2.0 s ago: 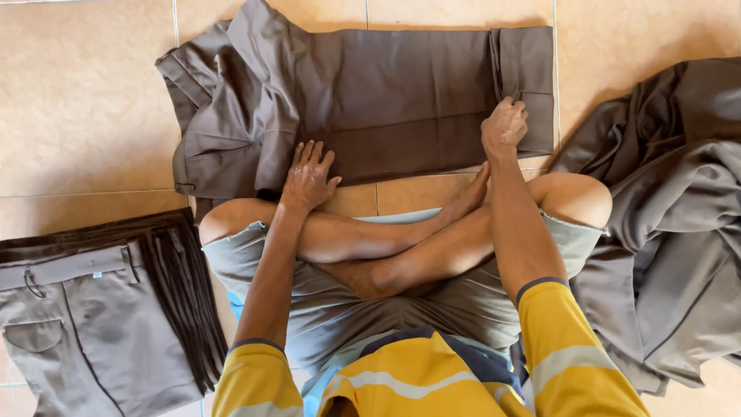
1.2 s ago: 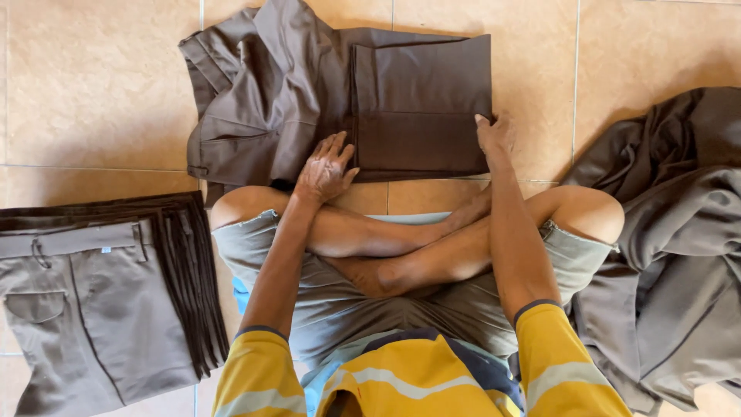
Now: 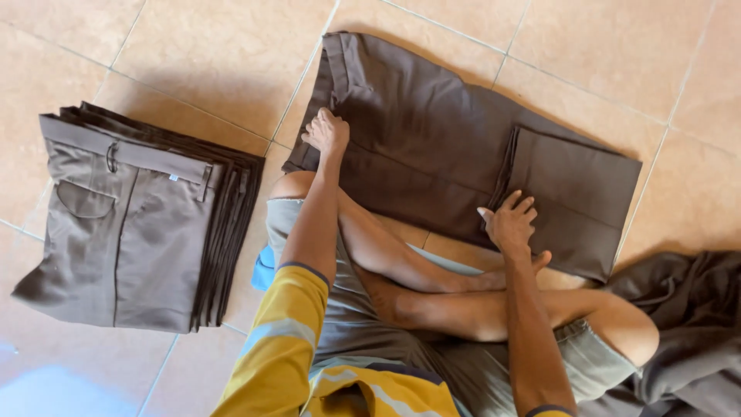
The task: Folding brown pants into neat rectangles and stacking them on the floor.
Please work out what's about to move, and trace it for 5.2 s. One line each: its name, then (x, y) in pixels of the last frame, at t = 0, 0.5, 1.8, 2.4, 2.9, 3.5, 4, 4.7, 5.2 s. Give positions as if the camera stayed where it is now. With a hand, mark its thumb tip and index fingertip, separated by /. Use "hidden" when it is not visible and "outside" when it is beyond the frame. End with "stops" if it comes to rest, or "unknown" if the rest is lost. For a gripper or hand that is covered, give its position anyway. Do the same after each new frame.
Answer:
brown pants: (452, 153) (443, 156) (461, 148) (440, 140) (424, 137) (440, 146) (440, 148) (474, 161) (413, 129)
left hand: (338, 117)/(327, 117) (361, 108)/(343, 113) (459, 202)/(467, 170) (437, 176)/(429, 168) (428, 179)/(421, 175) (435, 194)/(431, 174) (442, 192)/(455, 174) (467, 220)/(474, 207) (461, 216)/(454, 206)
right hand: (482, 209)/(519, 192) (482, 210)/(518, 193) (488, 202)/(518, 189) (531, 193)/(532, 187) (547, 202)/(558, 210) (567, 206)/(576, 212) (571, 211)/(582, 218) (650, 182)/(653, 186) (447, 90)/(446, 86)

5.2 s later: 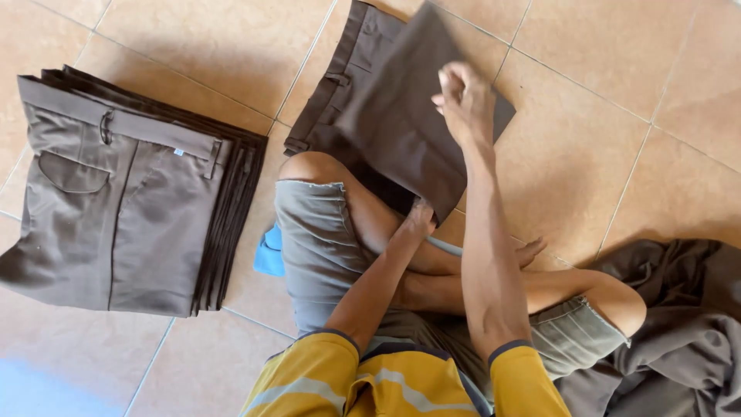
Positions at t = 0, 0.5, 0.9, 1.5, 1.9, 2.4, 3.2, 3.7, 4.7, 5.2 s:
brown pants: (399, 116) (424, 128) (441, 130) (433, 133) (430, 136) (440, 140) (438, 135) (438, 135) (430, 135) (433, 128)
left hand: (441, 205)/(433, 194) (451, 210)/(452, 210) (386, 131)/(370, 125) (346, 132)/(333, 132) (350, 149)/(338, 127) (396, 158)/(369, 126) (408, 155)/(372, 120) (404, 154)/(371, 120) (356, 117)/(345, 112) (376, 71)/(378, 58)
right hand: (443, 79)/(441, 75) (492, 173)/(504, 173) (512, 180)/(514, 186) (489, 180)/(494, 186) (481, 188)/(492, 195) (444, 187)/(475, 170) (480, 126)/(500, 109) (437, 159)/(465, 134) (478, 202)/(499, 192) (475, 199)/(497, 196)

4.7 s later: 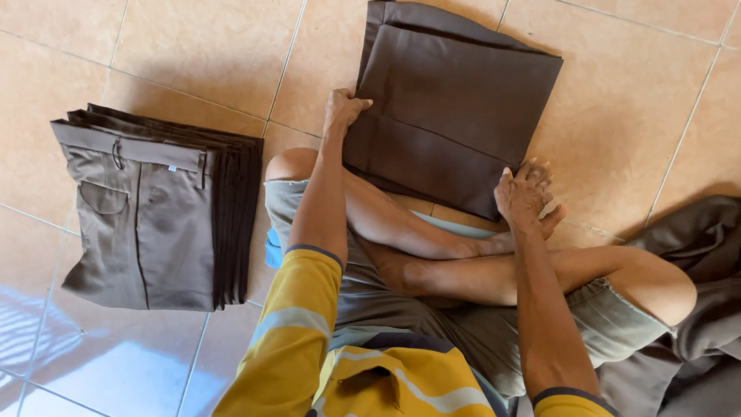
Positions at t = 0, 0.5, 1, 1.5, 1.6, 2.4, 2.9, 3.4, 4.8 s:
brown pants: (449, 110) (443, 100) (366, 13) (459, 85) (450, 91) (472, 110) (496, 109) (516, 109) (511, 90)
left hand: (373, 105)/(362, 102) (378, 53)/(377, 41) (447, 17)/outside (410, 135)/(402, 118) (388, 135)/(363, 120) (436, 184)/(430, 176) (442, 187)/(442, 181) (420, 147)/(415, 146) (410, 58)/(404, 61)
right hand: (509, 173)/(533, 159) (502, 169)/(530, 164) (502, 172)/(533, 165) (506, 172)/(540, 158) (508, 172)/(540, 157) (494, 170)/(503, 178) (550, 168)/(574, 167) (509, 165)/(535, 147) (458, 200)/(440, 179)

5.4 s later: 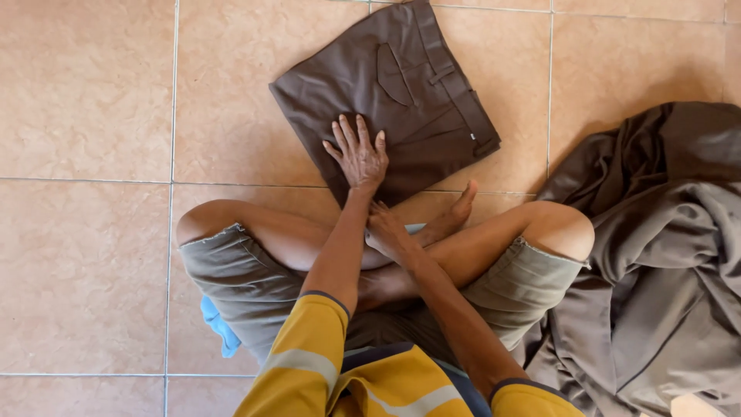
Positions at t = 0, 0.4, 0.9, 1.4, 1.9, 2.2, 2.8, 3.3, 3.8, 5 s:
brown pants: (388, 102) (354, 108) (348, 108) (350, 108) (350, 108) (359, 108) (359, 114) (354, 128) (144, 201) (2, 341)
left hand: (380, 133)/(358, 116) (339, 135)/(326, 109) (357, 139)/(338, 105) (360, 142)/(338, 106) (358, 145)/(333, 107) (302, 133)/(264, 122) (297, 139)/(262, 139) (288, 153)/(272, 143) (84, 231)/(57, 225) (112, 354)/(70, 387)
right hand: (369, 223)/(358, 218) (390, 182)/(389, 177) (431, 127)/(442, 129) (392, 127)/(411, 103) (398, 128)/(417, 104) (428, 126)/(459, 111) (422, 126)/(445, 123) (422, 122)/(435, 118) (264, 115)/(267, 104) (140, 282)/(108, 256)

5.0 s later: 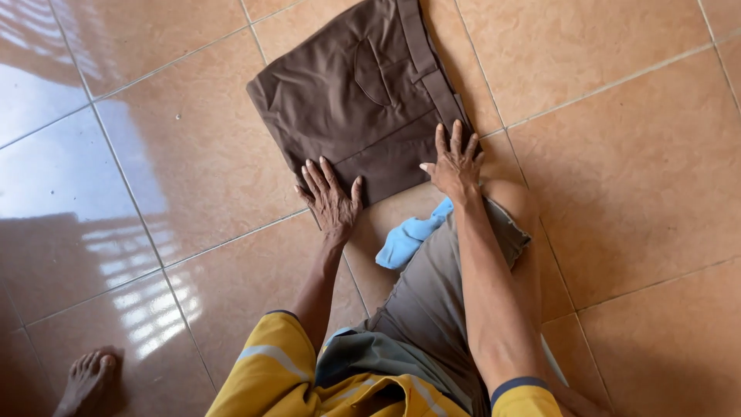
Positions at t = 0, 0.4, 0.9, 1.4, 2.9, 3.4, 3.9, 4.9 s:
brown pants: (361, 102) (397, 112) (547, 303) stops
brown pants: hidden hidden hidden hidden outside outside outside (704, 359)
left hand: (360, 180)/(322, 160) (376, 190)/(340, 169) (567, 224)/(550, 169) outside outside outside outside (635, 301)/(602, 278)
right hand: (426, 166)/(440, 127) (439, 164)/(460, 128) (623, 211)/(712, 199) outside outside outside outside outside

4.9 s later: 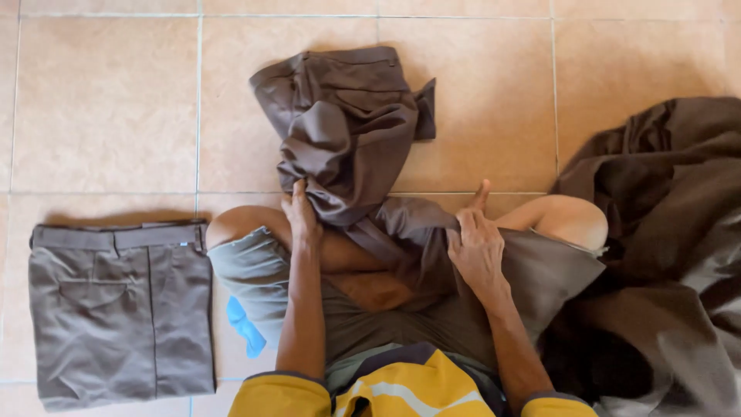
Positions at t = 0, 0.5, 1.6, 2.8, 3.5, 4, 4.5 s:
brown pants: (353, 145) (352, 126) (333, 138) (303, 139) (339, 146) (350, 145) (380, 147)
left hand: (304, 171)/(299, 180) (321, 172)/(322, 168) (246, 148)/(218, 134) (384, 207)/(375, 167) (313, 168)/(320, 168) (347, 120)/(322, 89) (294, 176)/(284, 140)
right hand: (448, 230)/(455, 219) (338, 180)/(320, 108) (362, 238)/(362, 198) (391, 176)/(393, 172) (387, 186)/(388, 167) (416, 160)/(415, 154) (498, 135)/(496, 141)

